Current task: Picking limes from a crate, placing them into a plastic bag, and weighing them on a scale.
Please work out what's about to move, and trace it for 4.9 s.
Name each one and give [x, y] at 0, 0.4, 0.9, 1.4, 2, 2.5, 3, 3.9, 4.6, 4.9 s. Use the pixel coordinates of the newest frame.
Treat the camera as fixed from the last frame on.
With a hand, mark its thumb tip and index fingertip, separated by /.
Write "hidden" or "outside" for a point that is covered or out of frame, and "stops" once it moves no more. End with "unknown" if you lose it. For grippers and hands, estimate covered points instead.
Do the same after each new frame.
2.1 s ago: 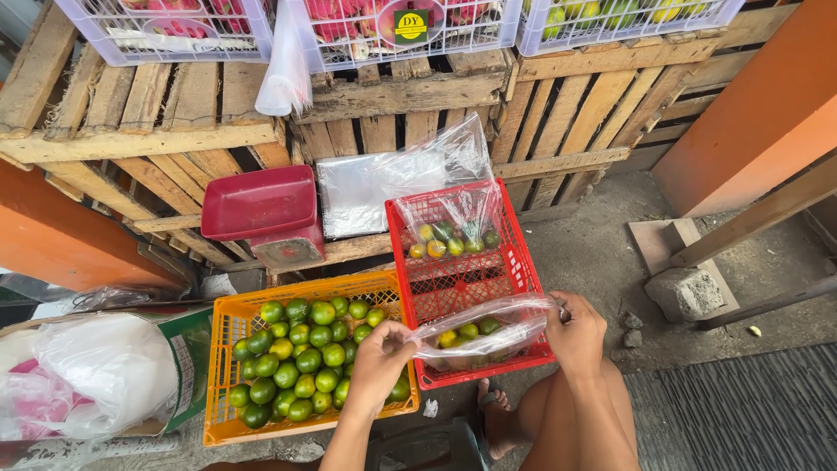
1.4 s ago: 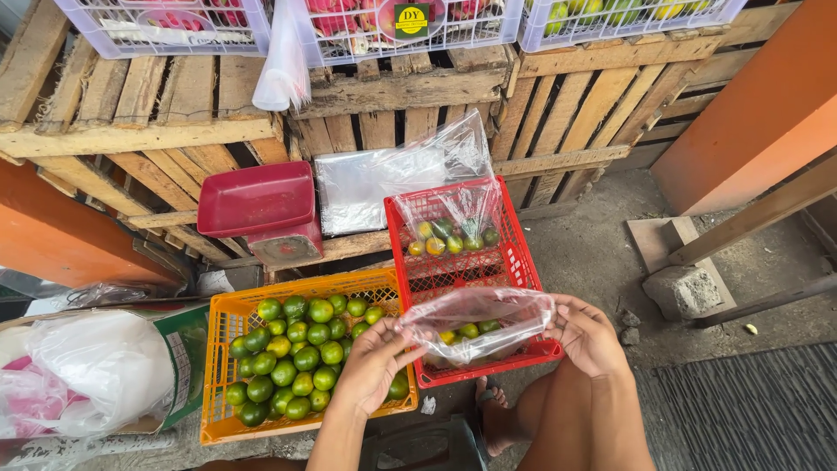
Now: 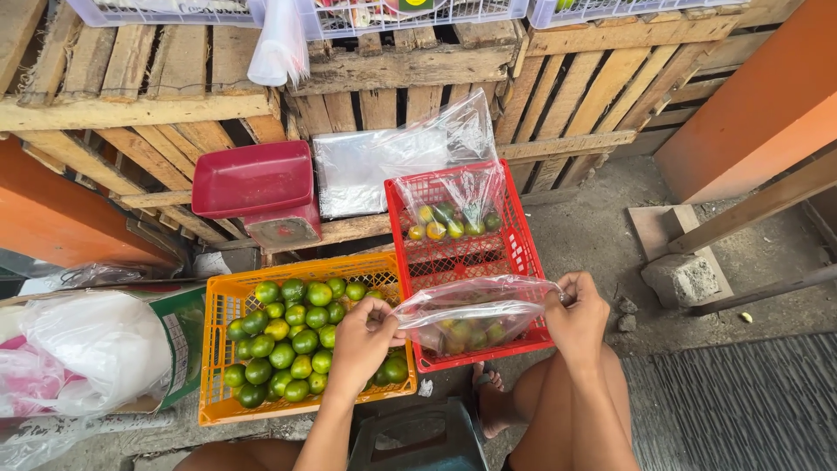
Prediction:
clear zip bag of limes: [472, 318] [470, 321] [465, 326] [460, 327] [458, 327] [452, 320] [464, 321] [457, 315] [464, 316] [469, 322]
left hand: [395, 318]/[394, 323] [379, 315]/[383, 312] [367, 312]/[372, 307] [368, 315]/[372, 307] [370, 316]/[383, 311] [366, 320]/[373, 310] [370, 317]/[375, 311] [396, 310]/[406, 318] [379, 323]/[386, 309] [372, 324]/[381, 316]
right hand: [558, 295]/[559, 295] [554, 299]/[559, 294] [552, 320]/[546, 301] [538, 337]/[534, 310] [545, 294]/[536, 285] [533, 314]/[529, 292] [565, 308]/[552, 289] [531, 305]/[528, 297] [544, 312]/[545, 302] [575, 319]/[565, 309]

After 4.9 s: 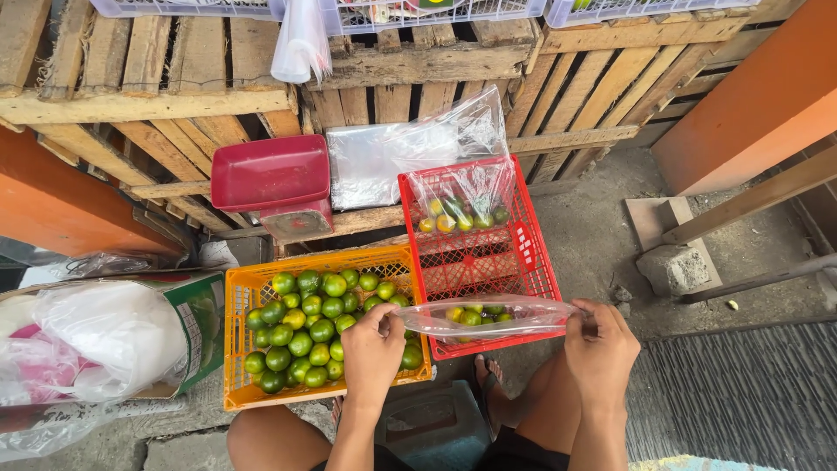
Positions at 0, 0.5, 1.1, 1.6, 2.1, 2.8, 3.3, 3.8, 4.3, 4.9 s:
clear zip bag of limes: [484, 317] [482, 316] [478, 315] [483, 317] [491, 313] [494, 295] [490, 291] [487, 256] [476, 199] [469, 199]
left hand: [393, 318]/[400, 310] [389, 318]/[395, 309] [388, 320]/[396, 314] [398, 322]/[398, 301] [413, 305]/[424, 300] [436, 283]/[426, 264] [441, 305]/[441, 293] [441, 253]/[447, 260] [425, 188]/[429, 192] [477, 265]/[485, 240]
right hand: [583, 314]/[574, 304] [605, 316]/[598, 306] [568, 317]/[560, 308] [590, 308]/[589, 307] [600, 290]/[601, 291] [571, 280]/[595, 248] [532, 314]/[534, 292] [536, 248]/[540, 243] [542, 165]/[537, 158] [527, 165]/[551, 147]

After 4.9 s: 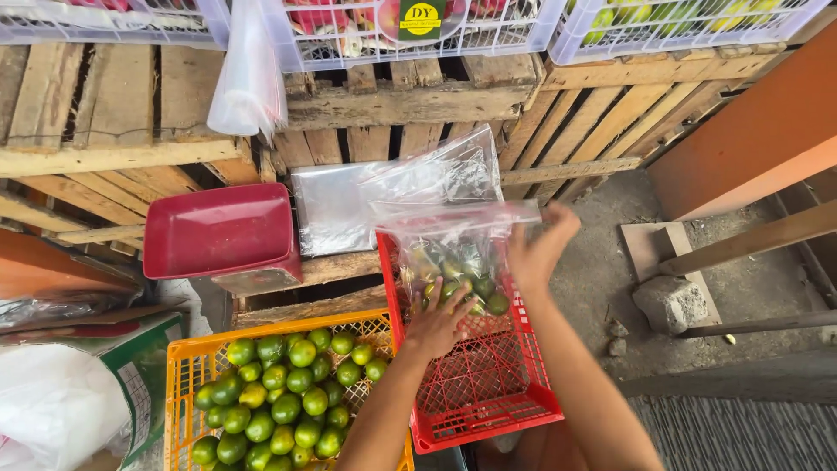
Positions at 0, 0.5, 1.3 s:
left hand: [464, 334]/[474, 301] [445, 279]/[434, 265] [379, 325]/[399, 312]
right hand: [523, 221]/[551, 204] [450, 277]/[464, 270] [476, 339]/[473, 322]

